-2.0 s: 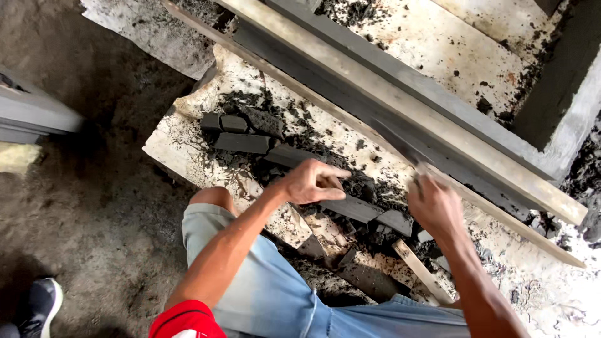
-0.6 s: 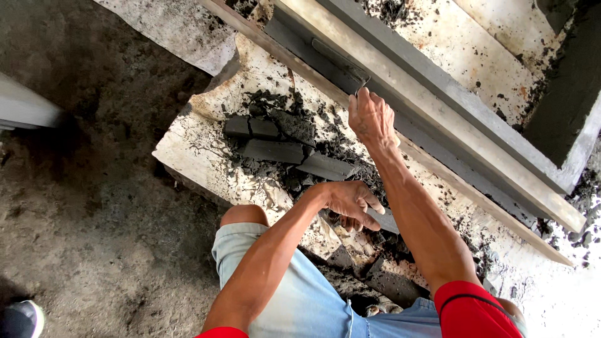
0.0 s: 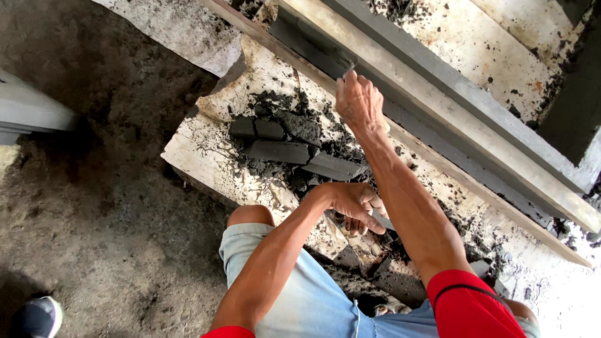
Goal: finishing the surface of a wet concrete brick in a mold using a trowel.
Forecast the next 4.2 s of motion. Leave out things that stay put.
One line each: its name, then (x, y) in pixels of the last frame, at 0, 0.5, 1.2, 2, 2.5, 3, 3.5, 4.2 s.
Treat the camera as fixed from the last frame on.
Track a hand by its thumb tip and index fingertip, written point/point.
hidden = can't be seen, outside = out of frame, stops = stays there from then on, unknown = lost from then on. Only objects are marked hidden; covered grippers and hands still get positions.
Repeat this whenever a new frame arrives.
metal trowel with wooden handle: (341, 62) (335, 58) (370, 80) (393, 96) (416, 111) (406, 108) (408, 108) (436, 128)
right hand: (338, 83)/(346, 89) (333, 81)/(339, 86) (359, 102)/(368, 103) (384, 120)/(393, 122) (400, 130)/(408, 132) (395, 131)/(403, 135) (396, 131)/(405, 134) (422, 146)/(430, 154)

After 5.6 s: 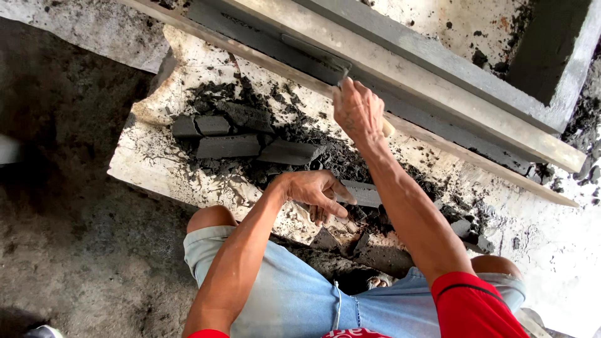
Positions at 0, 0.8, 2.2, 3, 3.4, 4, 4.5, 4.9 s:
metal trowel with wooden handle: (338, 69) (371, 82) (402, 98) (424, 109) (432, 113) (446, 123) (455, 121) (463, 127)
left hand: (344, 217)/(354, 206) (343, 211)/(352, 200) (234, 318)/(273, 275) (230, 308)/(269, 276) (234, 309)/(271, 275) (231, 306)/(268, 273) (215, 295)/(248, 262) (213, 294)/(246, 263)
right hand: (334, 92)/(343, 94) (365, 105)/(375, 108) (401, 113)/(406, 112) (426, 124)/(429, 122) (433, 129)/(437, 133) (446, 135)/(450, 141) (459, 140)/(462, 138) (464, 146)/(469, 148)

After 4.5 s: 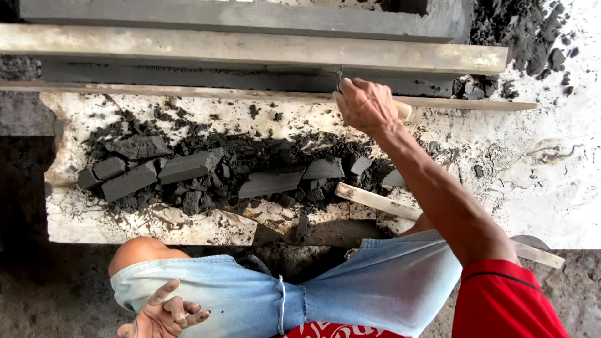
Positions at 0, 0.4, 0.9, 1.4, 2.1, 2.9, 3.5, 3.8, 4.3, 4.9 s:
metal trowel with wooden handle: (330, 75) (343, 77) (320, 77) (328, 79) (367, 83) (396, 83) (378, 108) (333, 97) (384, 99) (364, 91)
left hand: (134, 324)/(176, 282) (133, 323)/(177, 283) (132, 333)/(178, 286) (121, 330)/(175, 287) (130, 318)/(173, 284) (160, 321)/(170, 283) (126, 324)/(173, 283) (129, 332)/(175, 286) (129, 333)/(173, 285) (150, 326)/(172, 286)
right hand: (342, 93)/(347, 89) (352, 96)/(360, 95) (329, 95)/(334, 87) (337, 94)/(342, 97) (371, 95)/(378, 97) (399, 97)/(407, 99) (395, 113)/(402, 118) (345, 94)/(358, 99) (399, 95)/(413, 105) (379, 86)/(391, 98)

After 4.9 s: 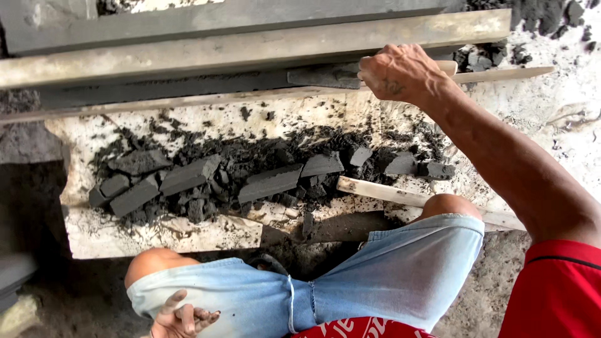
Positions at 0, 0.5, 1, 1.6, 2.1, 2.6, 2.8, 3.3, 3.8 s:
metal trowel with wooden handle: (352, 75) (422, 71) (473, 114) (256, 87) (335, 76) (435, 73) (494, 79) (391, 60) (371, 58)
left hand: (166, 332)/(185, 291) (174, 309)/(177, 281) (140, 332)/(181, 286) outside/(185, 296) outside/(186, 296) (172, 313)/(172, 289) (171, 324)/(174, 287) (146, 331)/(185, 288) outside/(184, 288)
right hand: (368, 67)/(383, 78) (447, 65)/(455, 78) (491, 117)/(496, 117) (266, 85)/(277, 84) (350, 72)/(354, 75) (456, 68)/(467, 81) (511, 85)/(512, 95) (404, 88)/(408, 77) (383, 79)/(385, 68)

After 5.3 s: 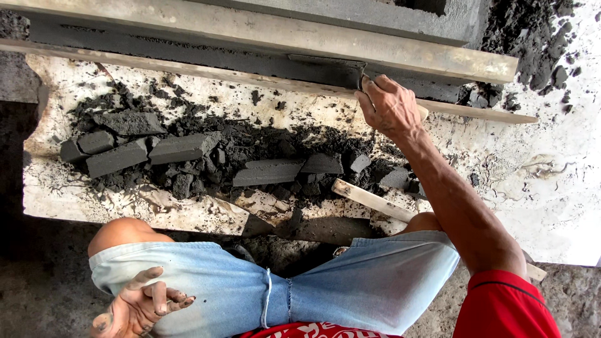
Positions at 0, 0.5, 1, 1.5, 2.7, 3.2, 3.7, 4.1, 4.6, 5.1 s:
metal trowel with wooden handle: (353, 69) (334, 92) (343, 80) (443, 101) (90, 50) (138, 53) (229, 69) (298, 77) (423, 107) (462, 161)
left hand: (105, 318)/(160, 270) (107, 320)/(161, 271) (102, 320)/(160, 270) (98, 314)/(155, 267) (82, 336)/(144, 302) outside/(144, 307) (94, 337)/(153, 294) (92, 333)/(154, 287) (93, 322)/(152, 277) (143, 285)/(159, 260)
right hand: (359, 91)/(365, 81) (352, 87)/(362, 98) (357, 78)/(365, 85) (455, 110)/(467, 118) (97, 53)/(108, 45) (147, 51)/(155, 47) (237, 68)/(249, 68) (309, 76)/(313, 74) (438, 117)/(440, 115) (461, 186)/(467, 177)

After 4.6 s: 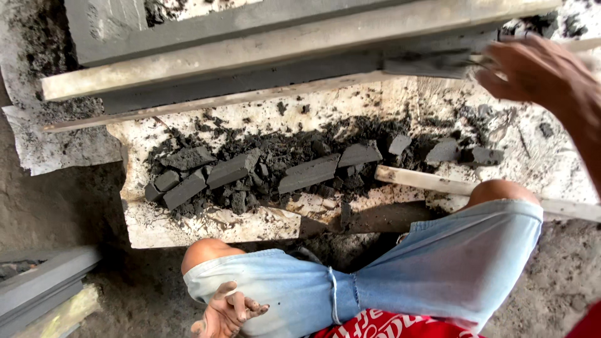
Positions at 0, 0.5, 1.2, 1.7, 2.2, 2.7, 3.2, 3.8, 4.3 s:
metal trowel with wooden handle: (460, 64) (528, 110) outside (571, 25) (561, 72) (569, 39) (548, 73) (571, 46) (567, 51)
long thick pale wooden bar: (291, 47) (291, 47) (290, 27) (300, 22) (294, 65) (303, 62) (312, 62) (298, 68) (300, 67)
left hand: (196, 325)/(233, 284) (229, 292)/(237, 269) (76, 114)/(64, 114) (66, 72)/(42, 79) (73, 108)/(48, 105) (112, 102)/(81, 101) (122, 114)/(83, 104) (125, 115)/(89, 107) (128, 112)/(92, 107)
right hand: (481, 70)/(483, 67) (533, 139)/(539, 127) outside (553, 39)/outside (534, 59)/(552, 7) (548, 27)/(568, 18) (544, 20)/(520, 58) (566, 11)/(583, 17) (577, 10)/(585, 17)

